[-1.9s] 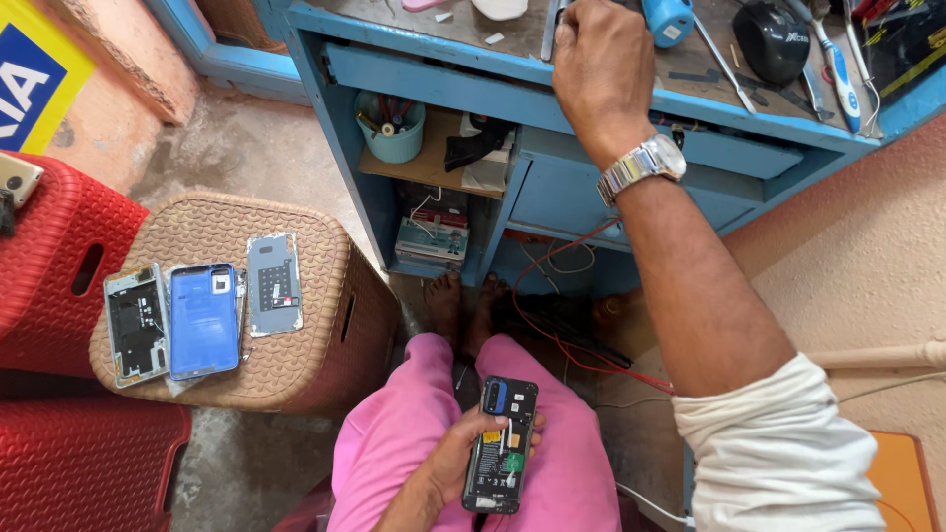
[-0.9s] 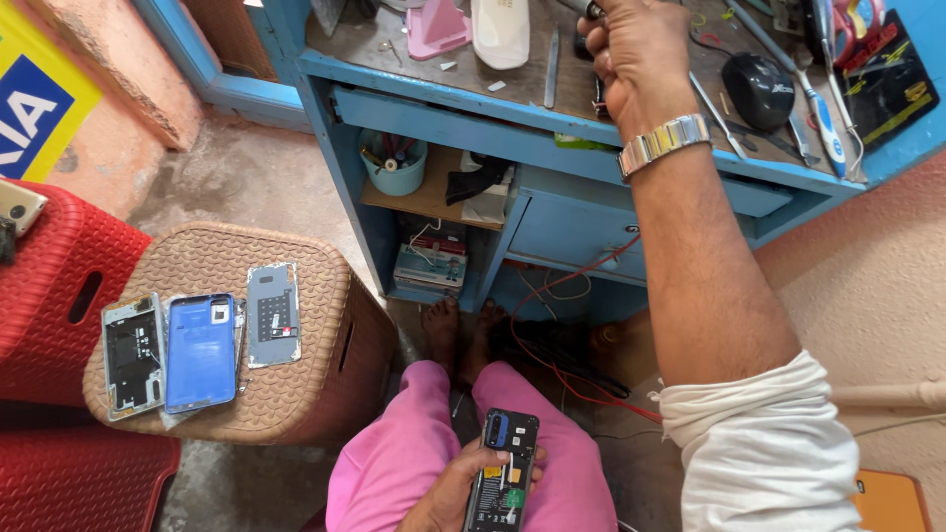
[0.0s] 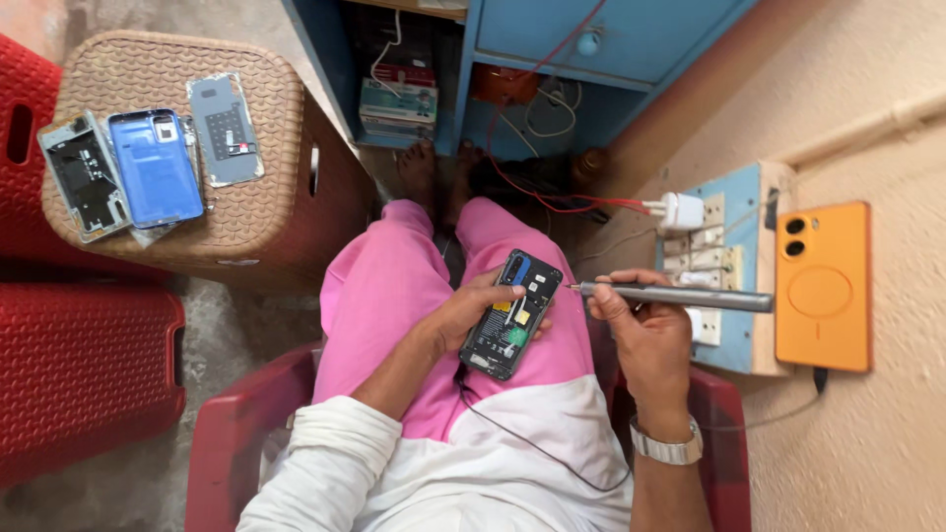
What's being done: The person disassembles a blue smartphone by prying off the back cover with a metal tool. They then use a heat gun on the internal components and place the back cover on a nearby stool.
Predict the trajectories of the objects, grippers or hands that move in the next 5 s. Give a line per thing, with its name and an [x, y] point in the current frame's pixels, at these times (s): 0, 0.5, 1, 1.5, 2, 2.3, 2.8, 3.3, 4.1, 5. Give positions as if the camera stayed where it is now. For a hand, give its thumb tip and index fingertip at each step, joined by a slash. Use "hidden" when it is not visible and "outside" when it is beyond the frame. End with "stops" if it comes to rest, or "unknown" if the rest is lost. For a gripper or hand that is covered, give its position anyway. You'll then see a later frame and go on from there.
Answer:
opened smartphone with exposed internals: [510, 315] [465, 312] stops
grey pen-shaped electric screwdriver: [674, 296] [633, 333] [599, 346] [571, 335] [558, 325] [568, 322] [567, 322] [564, 320] [561, 314] [551, 323]
left hand: [522, 286]/[541, 279] [492, 317]/[504, 281] [487, 352]/[486, 278] [489, 350]/[486, 277] [483, 349]/[484, 275] [440, 356]/[434, 264] [432, 356]/[417, 262] [431, 353]/[413, 260] [418, 355]/[412, 260] [418, 351]/[429, 281]
right hand: [601, 288]/[608, 273] [593, 331]/[597, 321] [562, 345]/[568, 328] [531, 338]/[540, 324] [515, 328]/[526, 319] [521, 325]/[534, 310] [524, 326]/[534, 314] [519, 325]/[532, 312] [517, 322]/[528, 312] [509, 332]/[523, 319]

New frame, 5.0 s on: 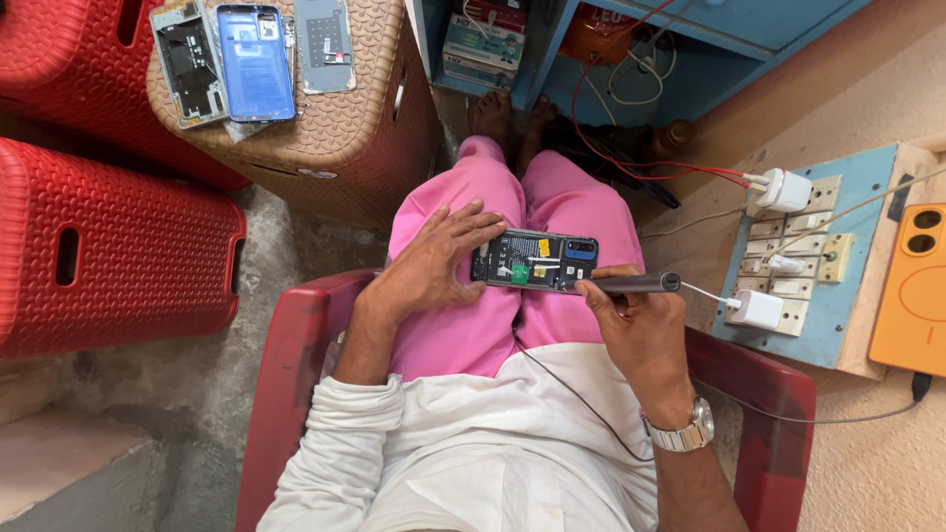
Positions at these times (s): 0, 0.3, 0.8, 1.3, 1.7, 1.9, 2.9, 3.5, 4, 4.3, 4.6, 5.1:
grey pen-shaped electric screwdriver: [627, 284] [627, 283] [635, 276] [648, 278] [648, 278] [645, 277] [620, 285] [620, 283] [663, 278] [670, 290] [687, 288] [699, 281]
left hand: [479, 292]/[503, 223] [480, 291]/[503, 222] [483, 291]/[506, 224] [517, 298]/[539, 237] stops
right hand: [580, 286]/[596, 276] [579, 286]/[594, 276] [586, 281]/[598, 274] [595, 279]/[606, 269] [597, 279]/[610, 270] [593, 278]/[606, 270] [574, 286]/[593, 277] [576, 285]/[594, 276] [612, 278]/[629, 266] [627, 286]/[640, 277] [639, 281]/[649, 275] [650, 274]/[660, 273]

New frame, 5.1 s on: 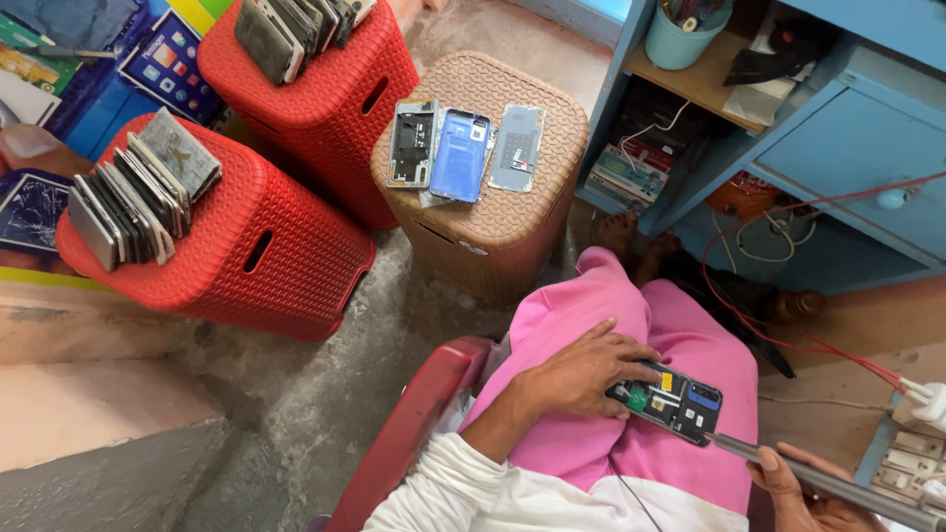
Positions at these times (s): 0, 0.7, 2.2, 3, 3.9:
grey pen-shaped electric screwdriver: [828, 482] [827, 478] [800, 471] [733, 500] [728, 496]
blue phone back cover: [460, 157] [460, 157] [466, 144] [655, 506] [648, 506]
left hand: [618, 422]/[660, 380] [615, 427]/[658, 384] [439, 176]/[438, 189] outside outside
right hand: [768, 453]/[779, 456] [798, 456]/[786, 463] [797, 452]/[768, 438] [711, 471]/[692, 479] [702, 476]/[684, 481]

